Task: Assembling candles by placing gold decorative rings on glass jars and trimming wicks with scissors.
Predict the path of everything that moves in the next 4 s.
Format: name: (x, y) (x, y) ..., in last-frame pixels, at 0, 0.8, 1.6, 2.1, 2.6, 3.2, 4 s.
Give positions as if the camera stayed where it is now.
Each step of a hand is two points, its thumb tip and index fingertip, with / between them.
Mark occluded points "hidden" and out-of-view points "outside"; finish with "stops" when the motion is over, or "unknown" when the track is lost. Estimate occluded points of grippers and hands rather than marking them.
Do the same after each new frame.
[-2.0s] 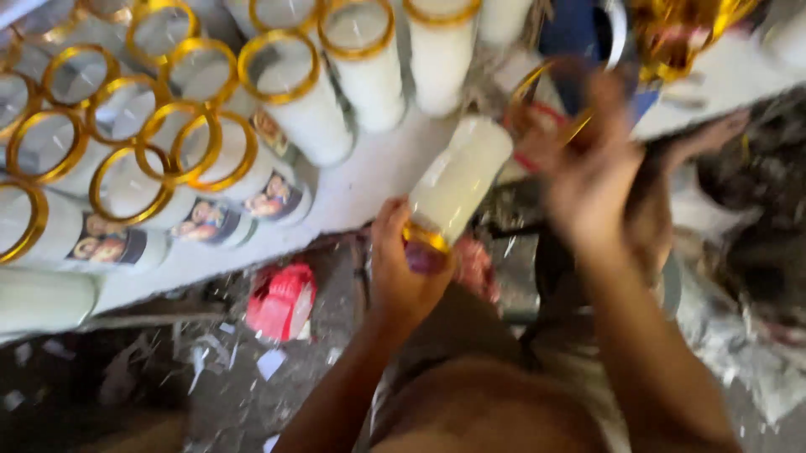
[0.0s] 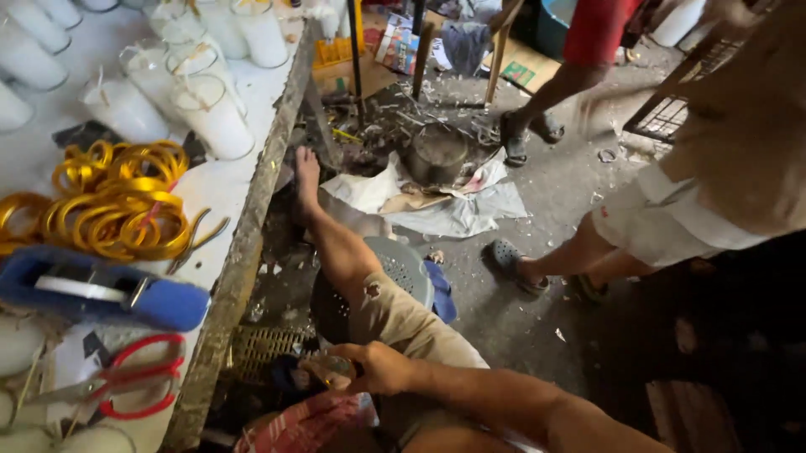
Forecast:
white glass jar candle with gold rim: hidden (29, 444) outside outside outside outside outside
gold decorative ring: (330, 372) hidden (217, 188) (226, 191) (214, 203) stops
left hand: (304, 407)/(337, 394) (164, 401)/(144, 398) outside outside outside (54, 452)/outside outside
right hand: (341, 394)/(329, 351) (357, 372)/(347, 359) (216, 204)/(242, 182) (232, 199)/(252, 176) (78, 334)/(64, 334) (70, 396)/(53, 378) outside

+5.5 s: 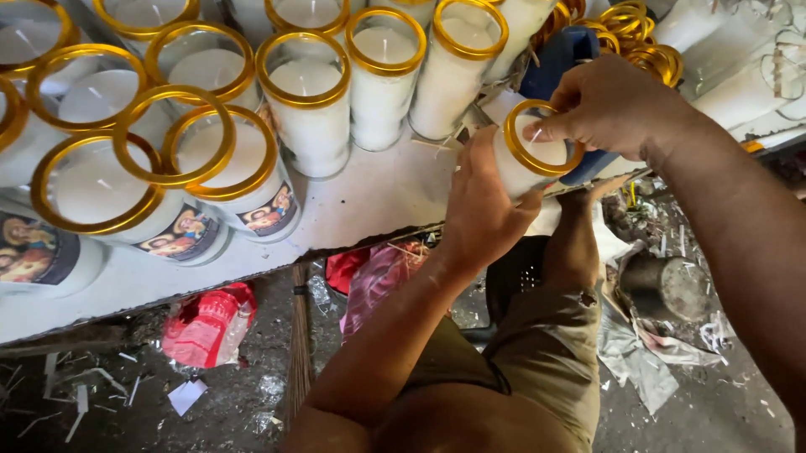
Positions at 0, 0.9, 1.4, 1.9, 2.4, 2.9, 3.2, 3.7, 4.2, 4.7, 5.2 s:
white glass jar candle with gold rim: (531, 148) (530, 146) (532, 146) (536, 147) (539, 147) (542, 148) (539, 145) (553, 146) stops
left hand: (544, 188)/(506, 130) (544, 186)/(502, 129) (539, 189)/(501, 128) (569, 196)/(509, 125) (566, 184)/(513, 118) (567, 179)/(505, 122) (573, 184)/(503, 117) (560, 176)/(525, 106) (558, 178)/(524, 106) (582, 175)/(540, 101) (581, 179)/(539, 101)
right hand: (531, 133)/(558, 133) (531, 133)/(546, 115) (532, 131)/(544, 114) (560, 128)/(561, 134) (537, 136)/(562, 135) (542, 136)/(559, 127) (606, 151)/(592, 164) (584, 167)/(576, 127) (560, 160)/(564, 115) (575, 125)/(576, 119) (533, 126)/(562, 139)

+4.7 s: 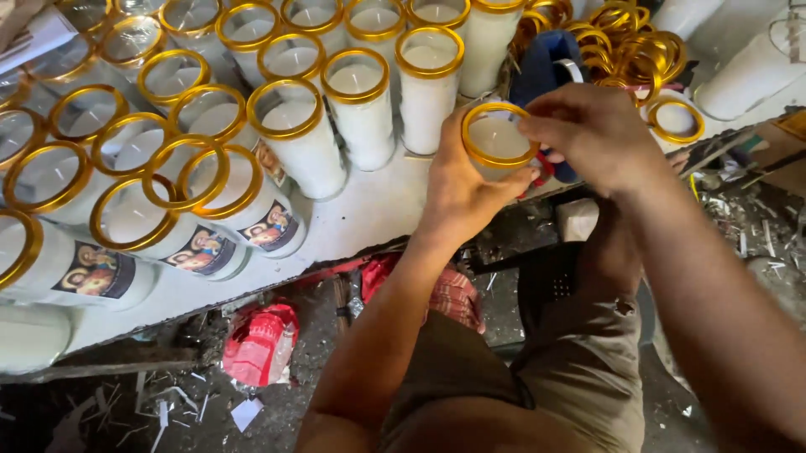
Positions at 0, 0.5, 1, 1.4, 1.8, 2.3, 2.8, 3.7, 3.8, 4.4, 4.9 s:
right hand: (522, 123)/(527, 118) (493, 131)/(523, 139) (496, 132)/(514, 120) (494, 132)/(516, 123) (490, 134)/(519, 126) (493, 137)/(514, 118) (491, 134)/(521, 135) (494, 140)/(519, 123) (492, 139)/(510, 120) (495, 135)/(502, 114) (491, 149)/(523, 105)

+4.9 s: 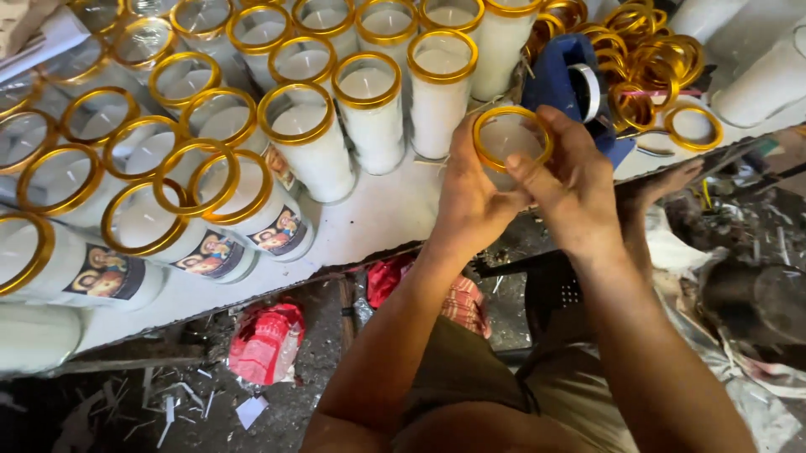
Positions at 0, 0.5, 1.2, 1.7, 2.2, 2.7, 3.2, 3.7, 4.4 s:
white glass jar candle with gold rim: (509, 150) (507, 169) (509, 156) (512, 162) (505, 172) (507, 173) (500, 167) (496, 153) (493, 154)
left hand: (542, 178)/(489, 108) (509, 193)/(475, 94) (524, 185)/(514, 94) (539, 191)/(495, 103) (506, 208)/(510, 102) (509, 202)/(515, 103) (513, 194)/(495, 108) (466, 173)/(445, 129) (472, 183)/(453, 129)
right hand: (509, 157)/(542, 111) (545, 197)/(572, 154) (529, 240)/(545, 212) (512, 254)/(525, 227) (565, 183)/(573, 164) (531, 115)/(523, 103) (522, 102)/(518, 108) (531, 101)/(515, 90) (562, 140)/(559, 130)

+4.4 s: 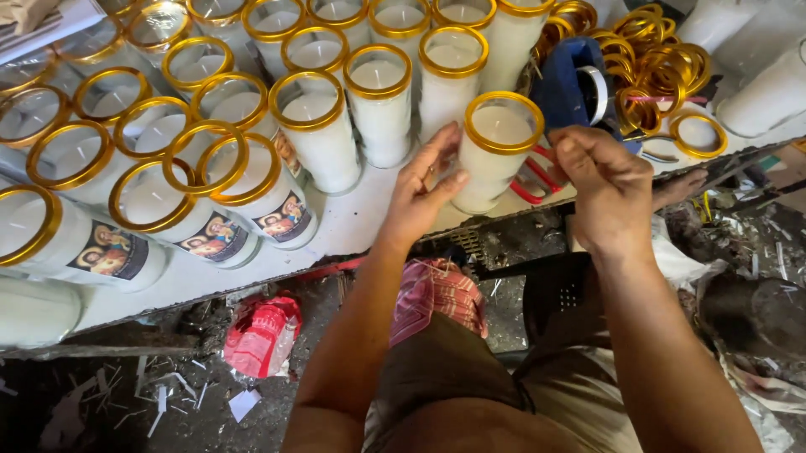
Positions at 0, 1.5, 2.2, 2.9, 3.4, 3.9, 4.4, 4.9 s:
white glass jar candle with gold rim: (495, 150) (536, 167) (555, 192) (539, 208) (542, 214) (540, 215) (544, 217) (507, 147)
left hand: (474, 177)/(457, 125) (567, 199)/(523, 122) (573, 224)/(570, 149) (582, 241)/(582, 185) (579, 249)/(581, 194) (581, 241)/(585, 198) (582, 243)/(582, 190) (533, 187)/(484, 118)
right hand: (563, 138)/(561, 129) (574, 150)/(568, 162) (591, 176)/(599, 168) (584, 210)/(605, 197) (597, 212)/(607, 207) (602, 221)/(615, 213) (601, 207)/(627, 214) (575, 130)/(577, 106)

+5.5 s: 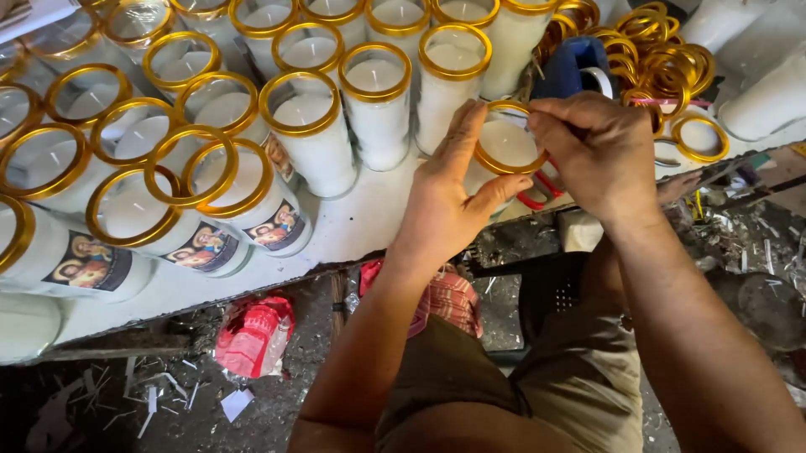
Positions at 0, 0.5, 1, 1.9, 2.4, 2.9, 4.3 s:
left hand: (524, 186)/(480, 106) (526, 184)/(480, 111) (524, 188)/(481, 100) (508, 187)/(450, 97) (652, 248)/(653, 213) (652, 150)/(657, 167) (621, 217)/(616, 217)
right hand: (532, 115)/(529, 104) (537, 116)/(532, 109) (533, 179)/(549, 131) (670, 126)/(679, 108) (684, 120)/(723, 70) (748, 440)/(747, 378) (631, 159)/(639, 138)

